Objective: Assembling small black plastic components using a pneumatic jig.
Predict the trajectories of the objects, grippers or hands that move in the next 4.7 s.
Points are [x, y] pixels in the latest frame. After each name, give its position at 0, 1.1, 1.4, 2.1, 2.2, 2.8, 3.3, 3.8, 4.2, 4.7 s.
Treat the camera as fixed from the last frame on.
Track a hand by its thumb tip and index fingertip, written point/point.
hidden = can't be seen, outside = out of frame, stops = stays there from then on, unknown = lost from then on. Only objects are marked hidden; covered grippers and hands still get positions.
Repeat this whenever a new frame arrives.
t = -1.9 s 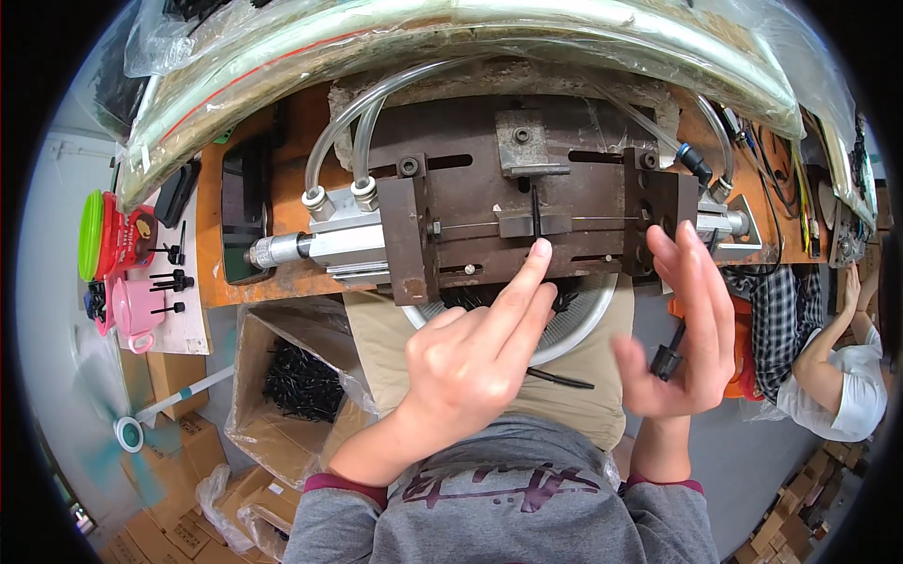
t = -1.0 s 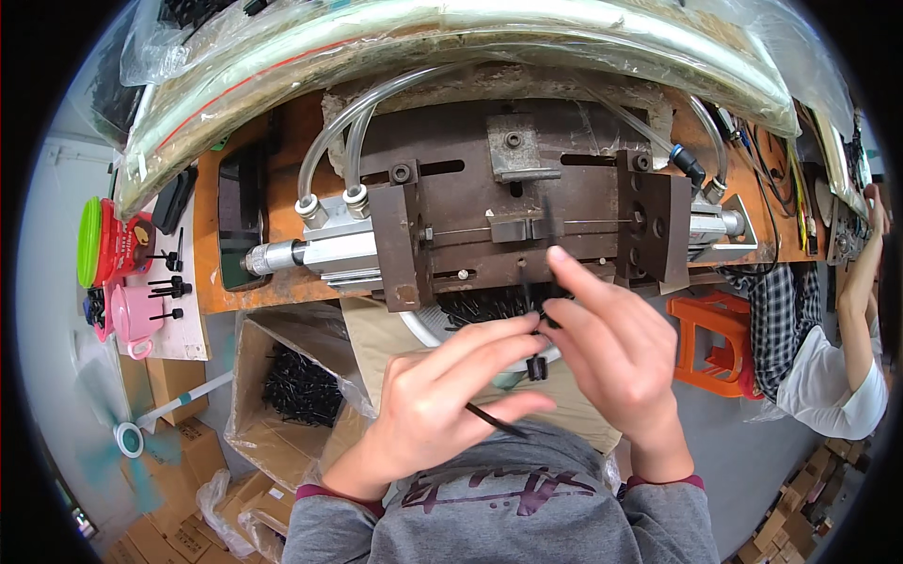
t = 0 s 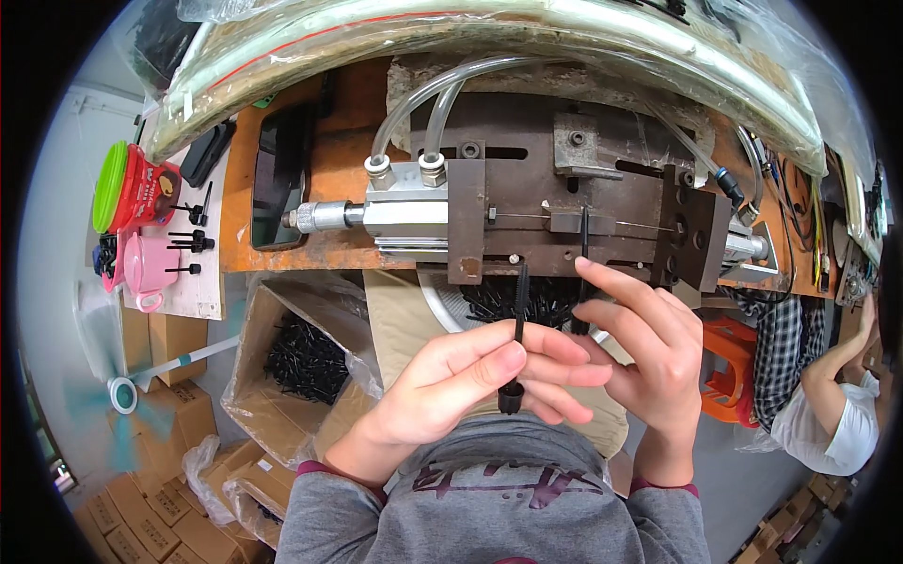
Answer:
black plastic stem part: [518, 336] [539, 368] [555, 352] hidden hidden hidden hidden hidden hidden hidden
bunch of black plastic stem parts: hidden hidden outside outside outside outside [561, 279] [533, 283] [513, 363] [493, 391]
black plastic stem part: hidden hidden hidden hidden hidden hidden hidden hidden [651, 312] [584, 225]
left hand: [521, 337]/[570, 350] [536, 360]/[576, 381] [548, 363]/[581, 368] [561, 377]/[574, 313] [560, 384]/[577, 320] [555, 357]/[567, 288] [569, 299]/[588, 239] [550, 294]/[574, 285] [555, 356]/[565, 329] [512, 370]/[538, 337]
right hand: [583, 333]/[595, 310] [562, 341]/[564, 318] [571, 336]/[578, 314] outside outside outside [600, 341]/[601, 315] [575, 364]/[574, 339] [598, 352]/[624, 317] [564, 313]/[568, 284]

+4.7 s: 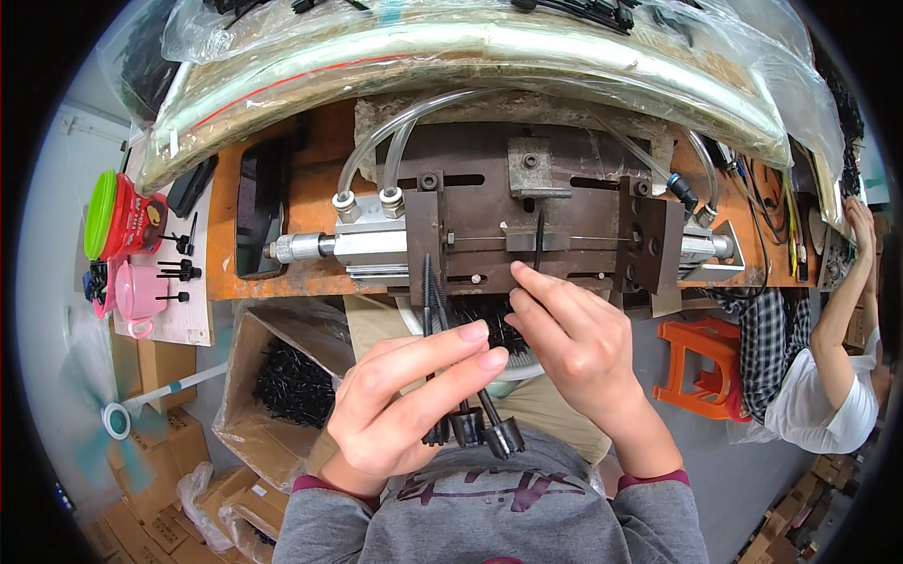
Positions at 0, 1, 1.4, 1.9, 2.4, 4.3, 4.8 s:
bunch of black plastic stem parts: [459, 402] [466, 366] [481, 354] [454, 352] [488, 360] hidden hidden
black plastic stem part: [539, 243] [536, 236] [536, 290] hidden hidden hidden hidden
black plastic stem part: hidden hidden [537, 367] [538, 231] [537, 261] hidden hidden
black plastic stem part: hidden hidden hidden hidden hidden [538, 230] [537, 259]
black plastic stem part: hidden hidden hidden hidden hidden [605, 297] [581, 317]
left hand: [475, 381]/[490, 349] [471, 360]/[490, 325] [484, 365]/[504, 329] [473, 357]/[492, 321] [496, 369]/[514, 324] [534, 314]/[538, 288] [554, 373]/[563, 339]
right hand: [529, 326]/[529, 299] [536, 331]/[539, 299] [545, 414]/[552, 379] [548, 320]/[547, 298] [520, 407]/[529, 367] [570, 355]/[598, 328] [554, 388]/[583, 360]

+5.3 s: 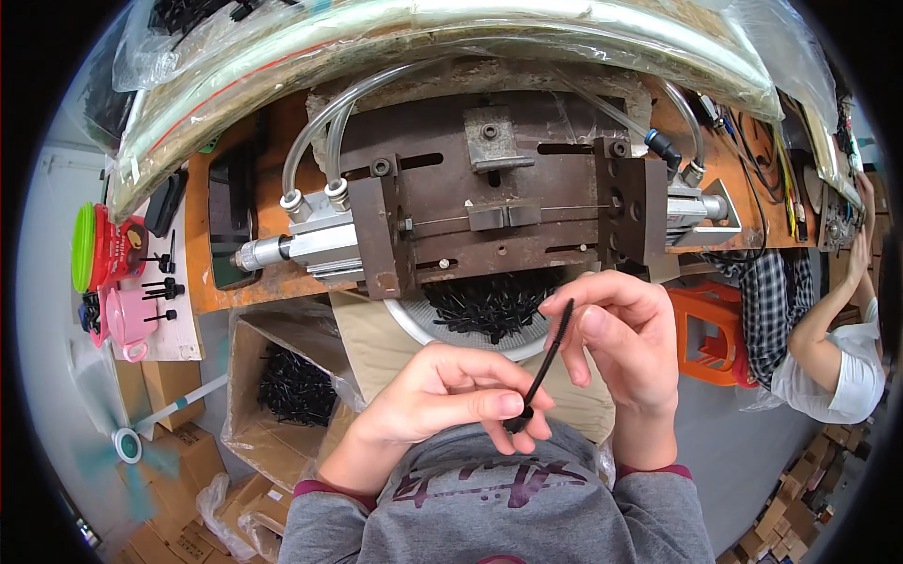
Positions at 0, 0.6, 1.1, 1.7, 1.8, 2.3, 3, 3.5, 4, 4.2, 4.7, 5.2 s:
black plastic stem part: [545, 367] [559, 356] [571, 359] [566, 361] [564, 359] [565, 367] [559, 353] [489, 223] [511, 197] [517, 195] [513, 196] hidden
left hand: [515, 399]/[539, 397] [530, 426]/[537, 394] [523, 442]/[540, 421] [517, 437]/[535, 414] [519, 436]/[535, 414] [520, 443]/[535, 420] [520, 421]/[534, 399] [502, 327]/[498, 300] [516, 291]/[516, 270] [516, 293]/[516, 273] [511, 292]/[512, 274] [552, 392]/[547, 337]
right hand: [584, 315]/[548, 297] [585, 296]/[570, 295] [613, 296]/[572, 311] [601, 305]/[568, 306] [599, 306]/[566, 306] [589, 329]/[564, 330] [557, 348]/[562, 318] outside outside outside outside outside

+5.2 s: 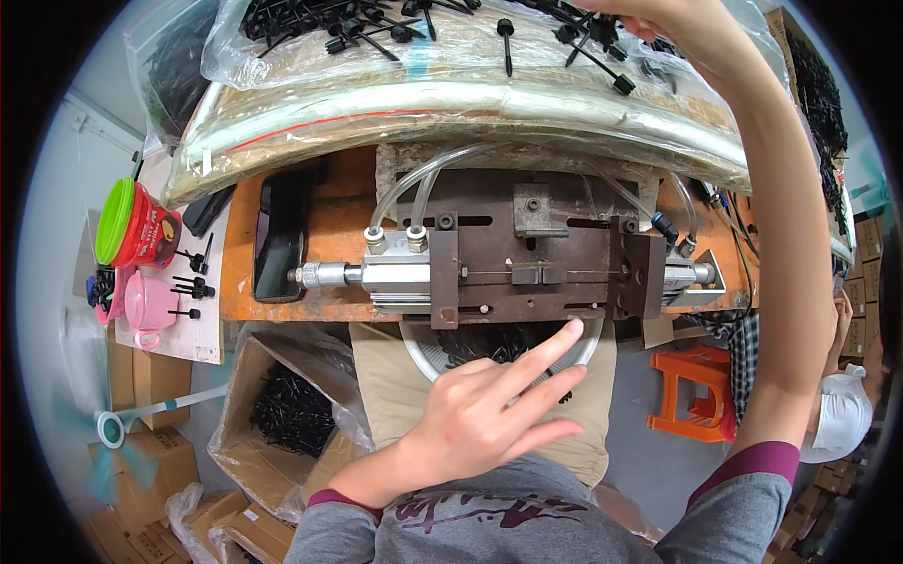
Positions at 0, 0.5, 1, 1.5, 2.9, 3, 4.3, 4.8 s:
bunch of black plastic stem parts: [600, 25] [562, 311] [656, 303] [657, 328] [642, 341] [637, 344] hidden hidden
black plastic stem part: hidden hidden hidden hidden hidden hidden [569, 334] [535, 265]
black plastic stem part: hidden hidden hidden hidden hidden hidden [609, 387] [638, 365]
left hand: [562, 418]/[563, 370] [536, 391]/[530, 338] [529, 351]/[540, 325] [527, 348]/[536, 322] [559, 410]/[578, 376] [561, 414]/[578, 380] [559, 404]/[566, 362] [529, 347]/[536, 320]
right hand: [574, 6]/[598, 8] [559, 341]/[556, 307] [663, 304]/[670, 291] [682, 314]/[672, 305] [605, 344]/[601, 352] [603, 344]/[598, 349] [591, 361]/[587, 324] [585, 411]/[638, 316]

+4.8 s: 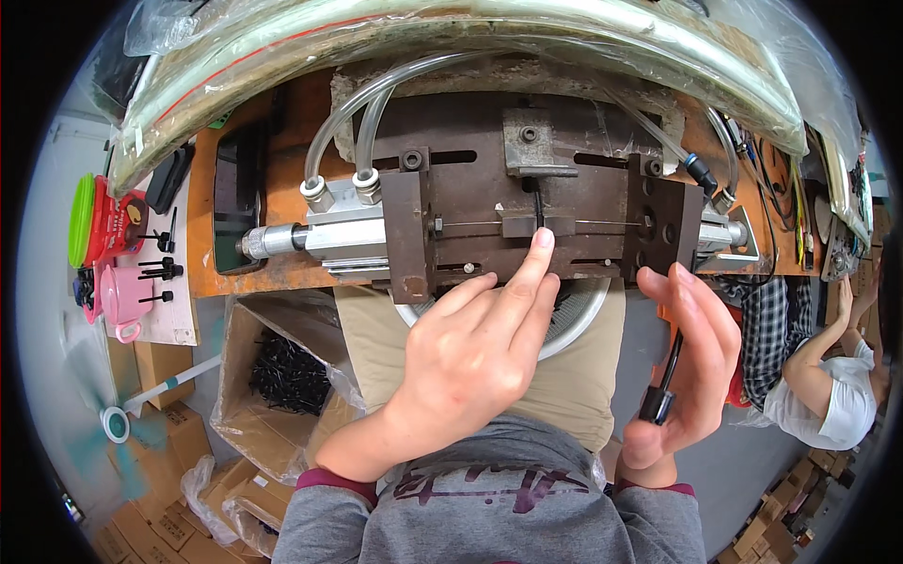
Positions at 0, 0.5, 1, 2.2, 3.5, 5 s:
black plastic stem part: [670, 364] [517, 280] [501, 304] [558, 395] [564, 379] [536, 207]
black plastic stem part: hidden [539, 235] [538, 213] hidden hidden hidden
left hand: [530, 313]/[539, 281] [506, 367]/[510, 335] [502, 401]/[496, 368] [520, 466]/[530, 435] [520, 450]/[531, 422] [530, 314]/[537, 289]
right hand: [596, 416]/[675, 296] [555, 328]/[556, 302] [554, 317]/[551, 289] [637, 290]/[601, 293] [607, 331]/[580, 325] [588, 339]/[603, 302]

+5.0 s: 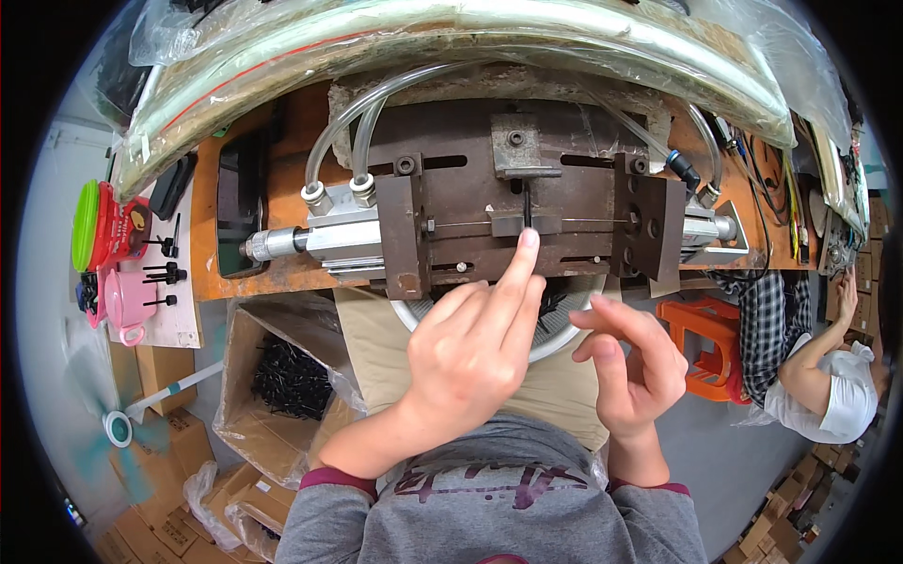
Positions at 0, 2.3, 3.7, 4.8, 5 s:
right hand: [579, 334]/[592, 298] [475, 396]/[460, 376] [444, 388]/[432, 364] [444, 392]/[428, 370] [445, 392]/[430, 372]

